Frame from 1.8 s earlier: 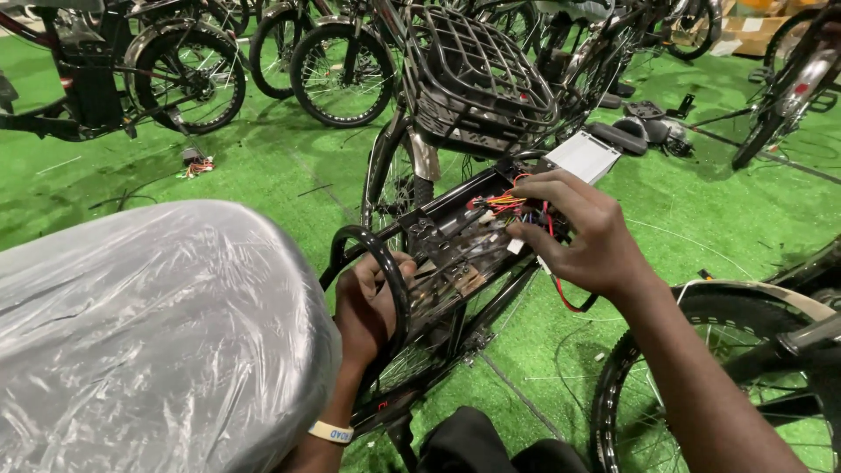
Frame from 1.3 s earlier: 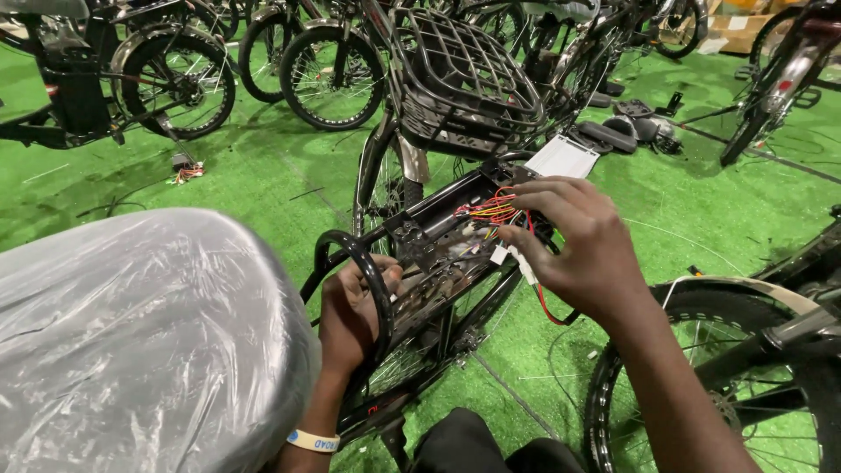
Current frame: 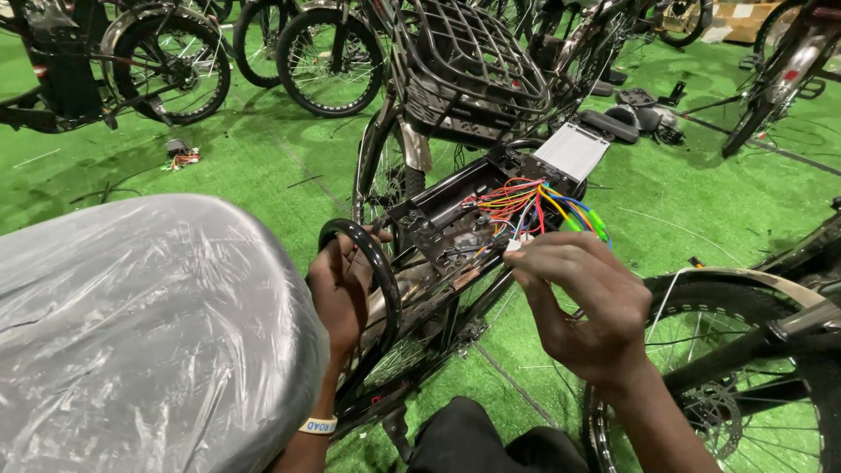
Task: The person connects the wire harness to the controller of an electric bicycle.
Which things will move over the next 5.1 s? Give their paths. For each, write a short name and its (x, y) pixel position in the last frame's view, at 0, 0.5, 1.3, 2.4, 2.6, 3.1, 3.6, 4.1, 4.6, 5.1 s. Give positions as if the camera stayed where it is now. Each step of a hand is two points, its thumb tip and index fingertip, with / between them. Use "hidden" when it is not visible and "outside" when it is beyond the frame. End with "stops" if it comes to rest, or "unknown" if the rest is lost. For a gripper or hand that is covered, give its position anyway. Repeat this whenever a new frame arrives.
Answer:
black wire harness with red connectors: (381, 233) (398, 247) (411, 222) (434, 213) (437, 216) (440, 217) (444, 216) (458, 222) (409, 217) (392, 270)
multicoloured controller wire bundle: (531, 210) (531, 210) (495, 203) (490, 198) (483, 206) (490, 204) (496, 202) (494, 201) (496, 204) (498, 196)
left hand: (372, 245)/(376, 231) (408, 255)/(393, 189) (443, 251)/(434, 245) (445, 229)/(445, 229) (450, 230)/(450, 228) (446, 230)/(443, 235) (454, 231)/(453, 232) (470, 238)/(467, 221) (429, 222)/(426, 223) (409, 282)/(407, 281)
right hand: (514, 267)/(515, 266) (404, 254)/(403, 246) (502, 248)/(503, 232) (471, 234)/(480, 235) (477, 240)/(477, 234) (478, 235)/(478, 234) (483, 237)/(477, 226) (489, 234)/(486, 228) (502, 227)/(496, 222) (503, 230)/(500, 210)

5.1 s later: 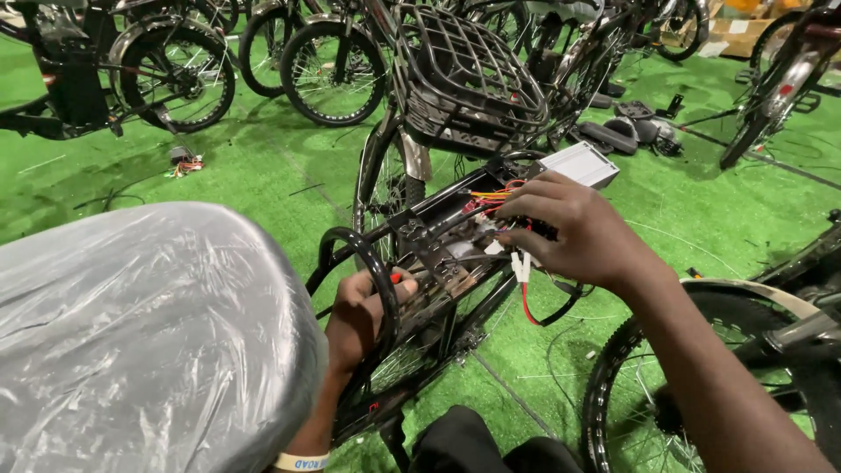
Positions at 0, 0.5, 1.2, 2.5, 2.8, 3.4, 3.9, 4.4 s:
black wire harness with red connectors: (396, 277) (392, 259) (403, 255) (442, 192) (439, 196) (445, 196) (438, 193) (445, 197)
multicoloured controller wire bundle: (497, 205) (530, 203) (546, 211) (545, 233) (552, 229) (549, 220) (541, 216) (541, 215)
silver controller box: (578, 167) (576, 173) (582, 169) (612, 172) (617, 168) (617, 166) (607, 159) (608, 163)
left hand: (412, 289)/(410, 288) (418, 255)/(410, 253) (425, 269)/(435, 273) (450, 192)/(460, 189) (449, 198)/(459, 202) (465, 206)/(479, 188) (464, 188)/(479, 194) (474, 200)/(481, 212)
right hand: (503, 238)/(500, 218) (464, 242)/(457, 241) (455, 250)/(453, 250) (480, 203)/(473, 195) (496, 216)/(510, 205) (514, 189)/(508, 189) (511, 195)/(504, 191) (503, 204)/(501, 191)

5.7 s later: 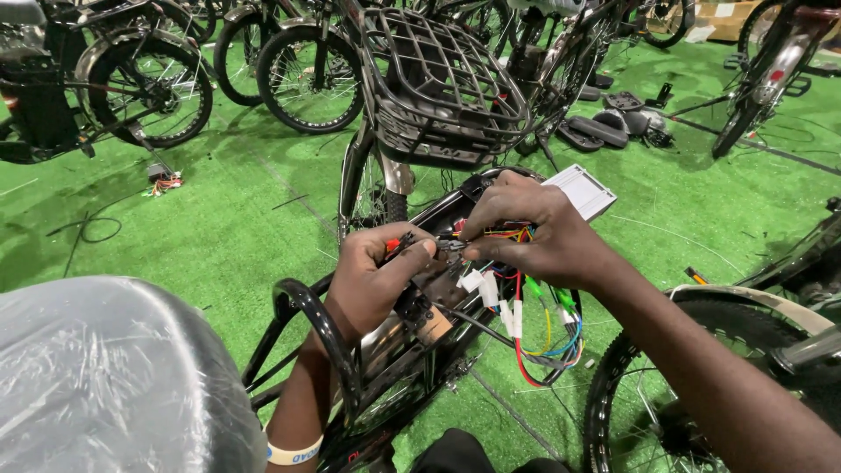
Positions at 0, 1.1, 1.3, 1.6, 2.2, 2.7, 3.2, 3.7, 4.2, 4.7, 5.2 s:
black wire harness with red connectors: (397, 244) (424, 238) (428, 239) (412, 232) (412, 236) (433, 246) (426, 239) (421, 239) (411, 240) stops
silver controller box: (578, 194) (589, 192) (580, 185) (574, 188) (575, 183) (579, 189) (580, 198) (589, 211) stops
left hand: (429, 248)/(442, 254) (424, 250)/(433, 242) (441, 255)/(442, 249) (432, 231)/(446, 235) (425, 236)/(439, 237) (449, 257)/(448, 246) (431, 243)/(441, 247) (438, 246)/(448, 243) (423, 239)/(430, 232) (435, 241)/(439, 242) (435, 242)/(442, 243)
right hand: (463, 253)/(463, 241) (499, 191)/(496, 185) (484, 229)/(488, 220) (485, 238)/(476, 240) (492, 265)/(475, 255) (472, 259)/(473, 240) (468, 261)/(478, 243) (474, 251)/(466, 243) (481, 235)/(473, 226) (483, 239)/(473, 231) (480, 243)/(473, 231)

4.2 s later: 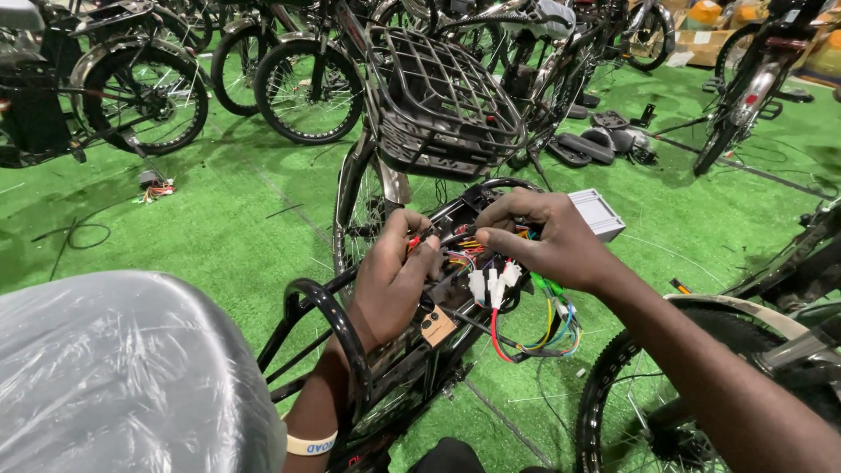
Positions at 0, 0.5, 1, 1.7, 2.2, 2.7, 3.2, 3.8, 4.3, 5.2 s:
black wire harness with red connectors: (417, 242) (417, 243) (419, 244) (418, 243) (420, 247) (426, 256) (432, 254) (404, 236) stops
left hand: (428, 240)/(435, 235) (440, 243)/(443, 244) (440, 243)/(446, 245) (439, 240)/(451, 242) (444, 249)/(453, 243) (449, 262)/(454, 256) (451, 262)/(454, 255) (419, 236)/(441, 237) (420, 237)/(440, 243) (425, 240)/(445, 245)
right hand: (482, 238)/(475, 230) (485, 242)/(474, 234) (482, 245)/(475, 234) (480, 249)/(473, 237) (481, 246)/(475, 246) (479, 257)/(476, 259) (476, 258)/(478, 257) (482, 266)/(471, 243) (503, 245)/(486, 234) (519, 229)/(509, 248)

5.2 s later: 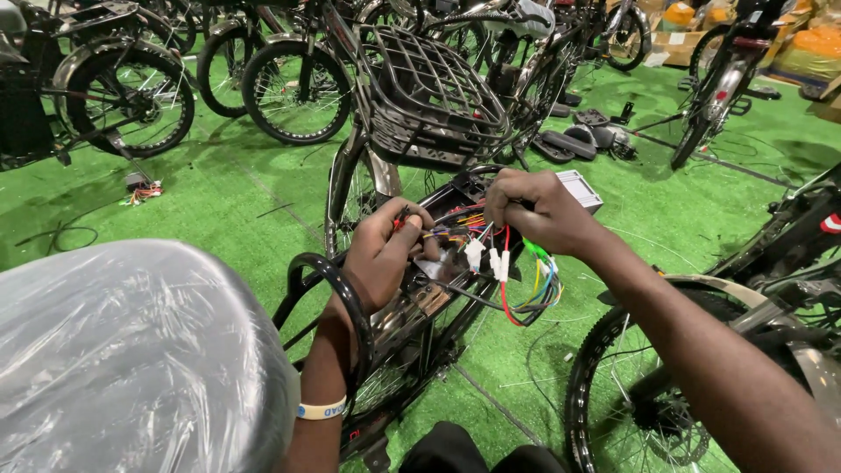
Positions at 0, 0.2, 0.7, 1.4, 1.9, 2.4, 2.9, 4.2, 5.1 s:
black wire harness with red connectors: (399, 222) (406, 243) (352, 248) (376, 301) (374, 284) (389, 292) hidden hidden (421, 274)
multicoloured controller wire bundle: (497, 236) (497, 233) (469, 236) (492, 230) (502, 222) stops
silver controller box: (572, 192) (568, 189) (544, 199) (547, 211) (556, 211) (564, 202) stops
left hand: (422, 223)/(440, 227) (421, 241)/(442, 245) (369, 248)/(372, 232) (382, 313)/(388, 303) (380, 295)/(391, 289) (394, 306)/(396, 295) (392, 300)/(398, 280) (406, 295)/(399, 276) (398, 302)/(409, 285)
right hand: (508, 213)/(499, 230) (505, 211)/(492, 221) (446, 247)/(442, 232) (449, 286)/(441, 288) (422, 269)/(417, 268) (433, 272)/(430, 277) (430, 278)/(420, 273) stops

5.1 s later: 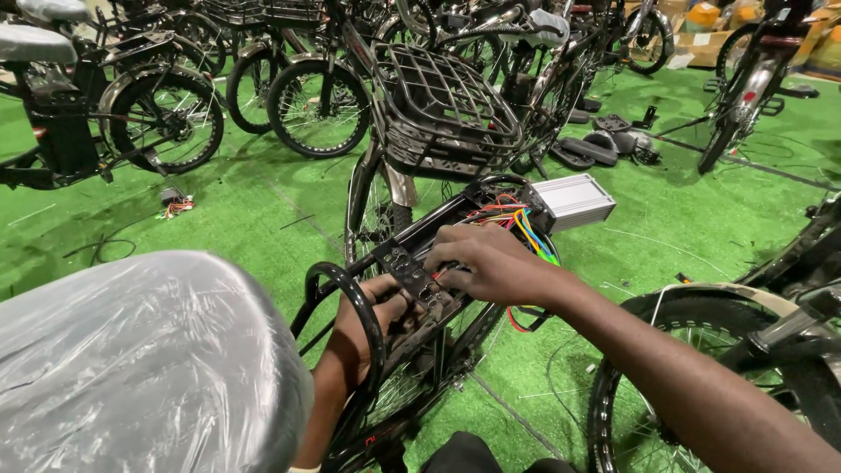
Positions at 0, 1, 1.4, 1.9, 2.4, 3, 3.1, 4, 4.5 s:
black wire harness with red connectors: (434, 277) (446, 246) (453, 234) (451, 233) (449, 231) (451, 238) (451, 236) (437, 226) (440, 229)
multicoloured controller wire bundle: (518, 222) (518, 222) (518, 272) (511, 253) (518, 233) (521, 237) (521, 237) (480, 240) (481, 243)
silver controller box: (572, 201) (572, 201) (572, 201) (572, 201) (572, 201) (572, 201) (572, 201) (551, 180) (550, 180)
left hand: (411, 304)/(423, 288) (433, 261)/(423, 242) (442, 251)/(440, 241) (439, 235)/(446, 242) (441, 231)/(450, 242) (442, 245)/(446, 247) (440, 246)/(443, 248) (425, 230)/(431, 236) (433, 235)/(435, 242)
right hand: (440, 282)/(430, 271) (451, 246)/(458, 249) (462, 239)/(455, 232) (480, 224)/(470, 214) (549, 225)/(553, 219) (581, 255)/(570, 236) (581, 263)/(568, 233) (479, 227)/(479, 226) (475, 231)/(480, 224)

